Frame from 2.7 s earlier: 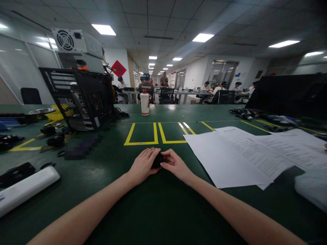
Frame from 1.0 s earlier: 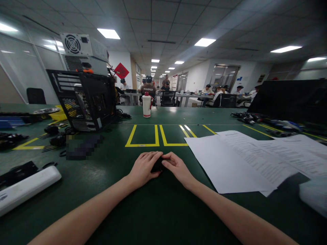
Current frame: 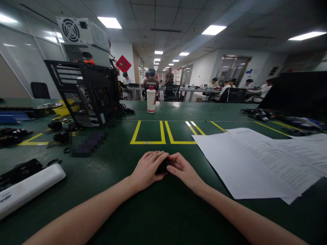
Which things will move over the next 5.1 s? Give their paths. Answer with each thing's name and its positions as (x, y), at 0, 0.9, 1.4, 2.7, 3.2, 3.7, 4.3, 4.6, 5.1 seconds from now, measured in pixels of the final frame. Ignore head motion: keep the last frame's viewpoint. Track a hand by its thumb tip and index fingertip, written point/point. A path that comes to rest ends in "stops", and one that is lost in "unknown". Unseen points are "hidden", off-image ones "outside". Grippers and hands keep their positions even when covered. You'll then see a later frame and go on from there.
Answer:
black computer mouse: (162, 166) (163, 159) (163, 159) (163, 168) stops
right hand: (169, 168)/(168, 161) (169, 163)/(167, 153) (170, 163)/(167, 154) (170, 173)/(169, 162) (170, 175)/(170, 162) (170, 173)/(170, 161) (170, 173)/(169, 161) stops

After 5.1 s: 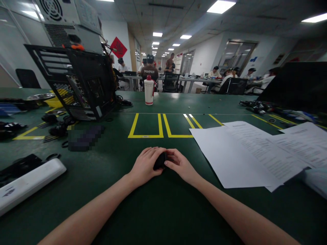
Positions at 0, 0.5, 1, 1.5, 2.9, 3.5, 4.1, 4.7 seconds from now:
black computer mouse: (159, 161) (160, 161) (160, 161) (160, 161) (152, 166) stops
right hand: (167, 163)/(165, 153) (167, 163)/(166, 154) (167, 163)/(166, 154) (168, 163)/(165, 156) (158, 172)/(157, 160) (158, 173)/(158, 162) (160, 171)/(159, 162) (161, 168)/(160, 161)

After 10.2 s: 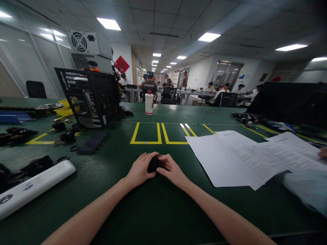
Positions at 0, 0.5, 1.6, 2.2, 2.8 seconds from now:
black computer mouse: (153, 164) (153, 164) (153, 163) (156, 164) (170, 157)
left hand: (156, 172)/(159, 154) (156, 172)/(159, 154) (157, 170)/(157, 151) (161, 169)/(161, 150) (171, 162)/(170, 147)
right hand: (159, 170)/(159, 161) (159, 170)/(159, 160) (159, 172)/(160, 161) (163, 165)/(161, 158) (176, 161)/(172, 152)

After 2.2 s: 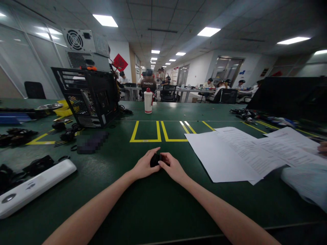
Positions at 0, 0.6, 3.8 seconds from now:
black computer mouse: (155, 161) (169, 154) hidden
left hand: (160, 166)/(160, 147) (170, 159)/(169, 145) unknown
right hand: (162, 162)/(160, 155) (175, 158)/(171, 149) (178, 163)/(175, 162)

